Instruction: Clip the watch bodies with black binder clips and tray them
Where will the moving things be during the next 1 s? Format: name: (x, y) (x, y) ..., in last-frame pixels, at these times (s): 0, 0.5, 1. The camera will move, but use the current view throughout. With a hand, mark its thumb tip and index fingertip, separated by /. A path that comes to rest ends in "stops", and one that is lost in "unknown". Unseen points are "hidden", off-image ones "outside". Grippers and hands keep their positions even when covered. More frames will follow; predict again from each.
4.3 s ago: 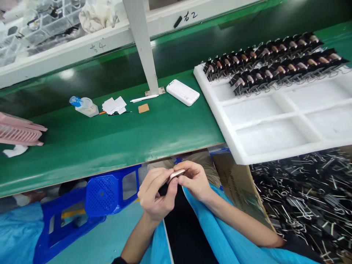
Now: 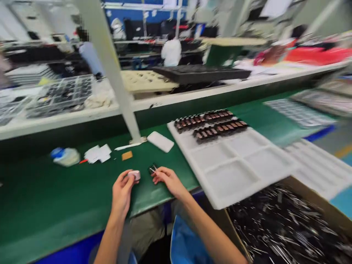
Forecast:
rose gold watch body: (134, 175) (134, 189) (137, 189)
black binder clip: (153, 170) (151, 190) (146, 189)
left hand: (134, 177)/(131, 173) (134, 187)/(132, 183) (136, 188)/(135, 183)
right hand: (155, 173)/(155, 178) (152, 183)/(149, 183) (150, 191)/(145, 180)

